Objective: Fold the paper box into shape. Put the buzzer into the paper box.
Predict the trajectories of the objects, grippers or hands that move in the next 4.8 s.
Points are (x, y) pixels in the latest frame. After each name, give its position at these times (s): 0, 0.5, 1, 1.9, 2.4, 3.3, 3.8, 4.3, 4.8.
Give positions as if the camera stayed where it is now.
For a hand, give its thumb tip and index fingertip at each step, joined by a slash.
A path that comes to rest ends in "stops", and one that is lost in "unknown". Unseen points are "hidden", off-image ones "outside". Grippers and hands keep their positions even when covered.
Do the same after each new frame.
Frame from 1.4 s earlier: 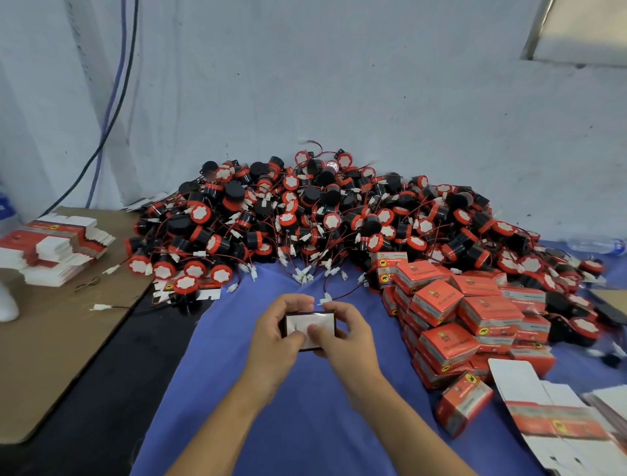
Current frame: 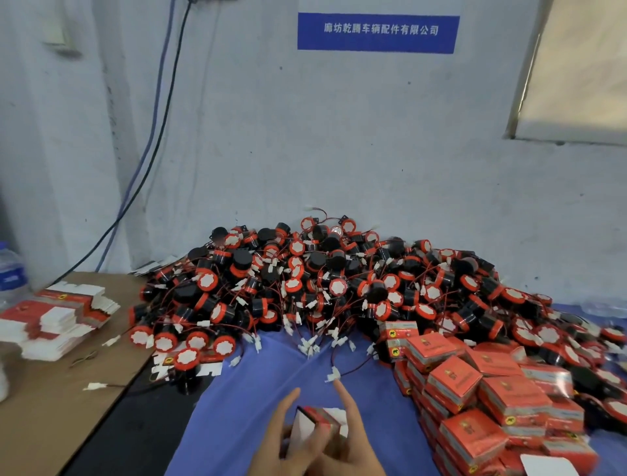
red paper box: hidden hidden (330, 463) (330, 463) (330, 463) (330, 463) outside outside outside
red and black buzzer: hidden hidden hidden (271, 283) (307, 372) outside hidden hidden hidden

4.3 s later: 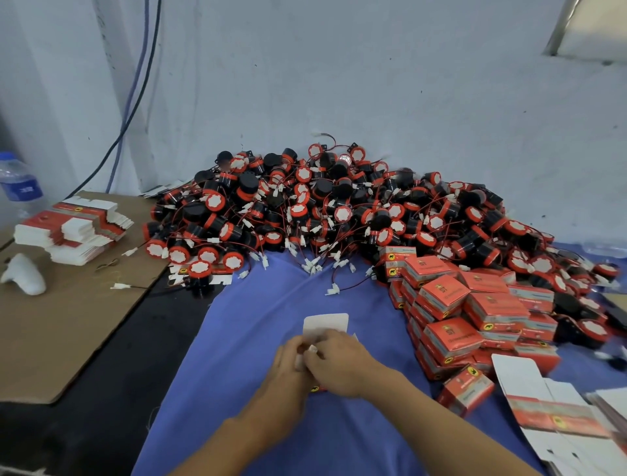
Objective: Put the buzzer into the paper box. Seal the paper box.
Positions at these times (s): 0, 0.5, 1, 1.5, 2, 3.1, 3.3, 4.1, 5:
red paper box: (323, 361) (322, 366) (320, 363) (314, 365) (322, 368) (326, 378) (326, 379) (328, 378) (344, 335)
left hand: (310, 385)/(333, 360) (310, 374)/(327, 367) (310, 373)/(291, 335) (317, 358)/(297, 349) (320, 361)/(307, 349) (313, 360)/(329, 338) (319, 380)/(335, 360) (290, 419)/(321, 382) (327, 348)/(332, 341)
right hand: (311, 349)/(312, 368) (302, 355)/(308, 357) (306, 364)/(316, 379) (328, 359)/(315, 354) (347, 358)/(334, 341) (335, 366)/(331, 345) (331, 390)/(328, 364) (338, 426)/(328, 382) (352, 359)/(359, 325)

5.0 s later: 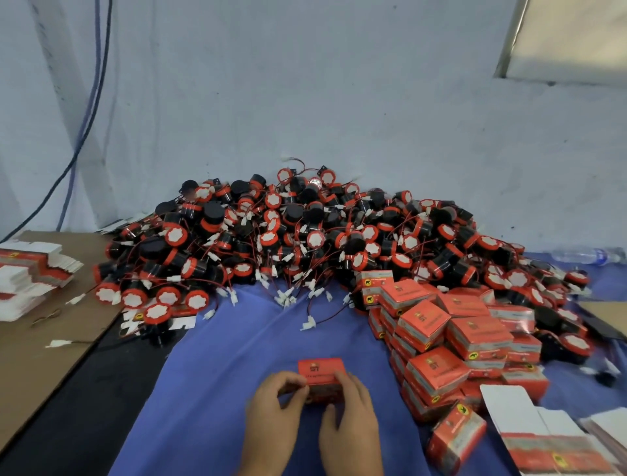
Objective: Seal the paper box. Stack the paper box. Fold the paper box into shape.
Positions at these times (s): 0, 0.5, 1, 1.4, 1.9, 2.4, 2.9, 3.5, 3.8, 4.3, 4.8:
red paper box: (321, 378) (360, 324) stops
red paper box: (554, 449) (554, 449) (554, 449) (552, 456) (591, 445) (394, 415) (284, 457) outside outside outside outside
left hand: (303, 395)/(307, 388) (346, 337)/(352, 325) (557, 458)/(572, 445) outside/(525, 423) (557, 432)/(550, 396) outside/(329, 359) outside/(256, 407) outside/(270, 453) outside/(264, 466) outside/(279, 433) outside/(264, 438)
right hand: (332, 406)/(337, 365) (356, 361)/(366, 346) (561, 466)/(550, 414) outside/(562, 436) (569, 456)/(584, 426) (421, 414)/(397, 418) (335, 389)/(295, 416) (307, 469)/(287, 459) (309, 455)/(291, 456) (312, 453)/(287, 457) outside/(306, 444)

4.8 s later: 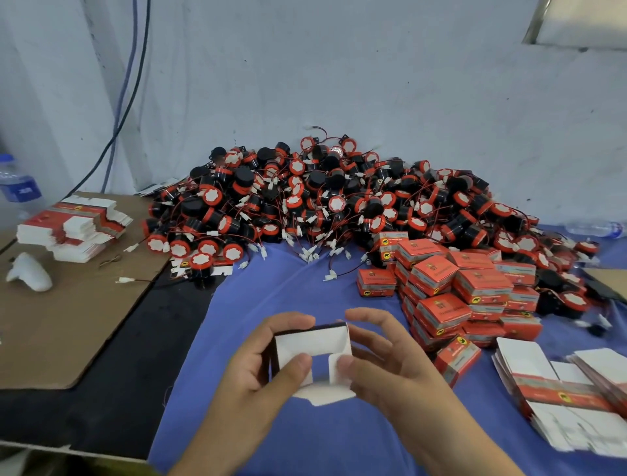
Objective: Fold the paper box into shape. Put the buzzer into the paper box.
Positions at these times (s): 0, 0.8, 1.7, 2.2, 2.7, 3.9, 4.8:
red paper box: (312, 363) (335, 364) hidden hidden hidden (310, 359) (310, 359)
red and black buzzer: hidden hidden hidden hidden hidden (299, 246) (304, 352)
left hand: (312, 357)/(312, 322) (329, 364)/(347, 335) unknown
right hand: (339, 362)/(343, 326) (335, 364)/(346, 343) unknown

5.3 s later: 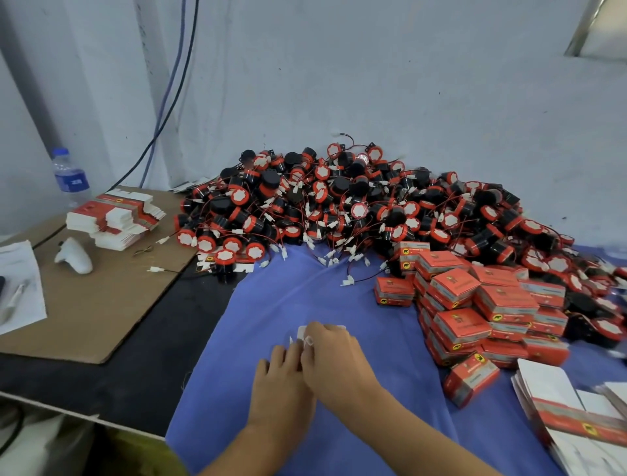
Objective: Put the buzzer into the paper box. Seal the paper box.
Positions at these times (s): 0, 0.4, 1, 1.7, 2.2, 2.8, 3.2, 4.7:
red paper box: (315, 351) (319, 356) (317, 360) (320, 366) (323, 375) (323, 388) (321, 391) (323, 401)
left hand: (306, 368)/(312, 335) (316, 379)/(320, 361) (289, 353)/(287, 340) (309, 354)/(313, 336) (317, 379)/(321, 347) (313, 366)/(327, 349) (312, 381)/(323, 349) (320, 401)/(331, 368)
right hand: (308, 337)/(309, 343) (303, 341)/(304, 351) (304, 359)/(307, 365) (324, 357)/(325, 341) (325, 386)/(326, 349) (328, 363)/(323, 355) (331, 382)/(321, 350) (331, 405)/(326, 376)

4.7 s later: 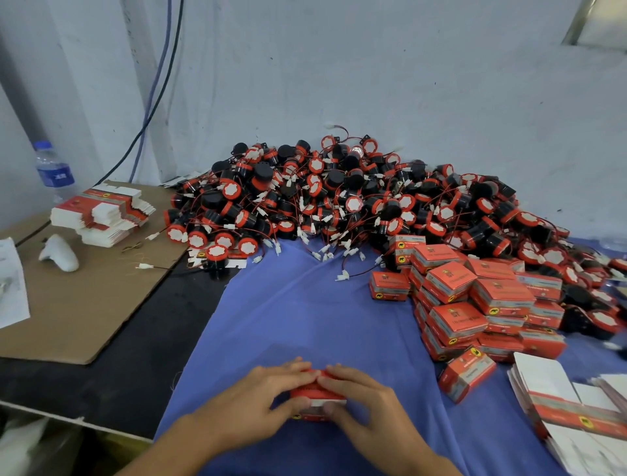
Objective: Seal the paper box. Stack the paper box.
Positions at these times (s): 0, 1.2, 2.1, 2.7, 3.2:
red paper box: (317, 398) (319, 395) (390, 269) stops
red paper box: (576, 415) (576, 415) (576, 415) (563, 416) (603, 353)
left hand: (313, 399)/(324, 365) (305, 397)/(309, 407) (385, 256)/(375, 240) (572, 432)/(534, 364) (593, 393)/(564, 330)
right hand: (325, 403)/(319, 373) (347, 444)/(315, 417) (506, 384)/(494, 352) (576, 439)/(567, 396) (578, 362)/(587, 334)

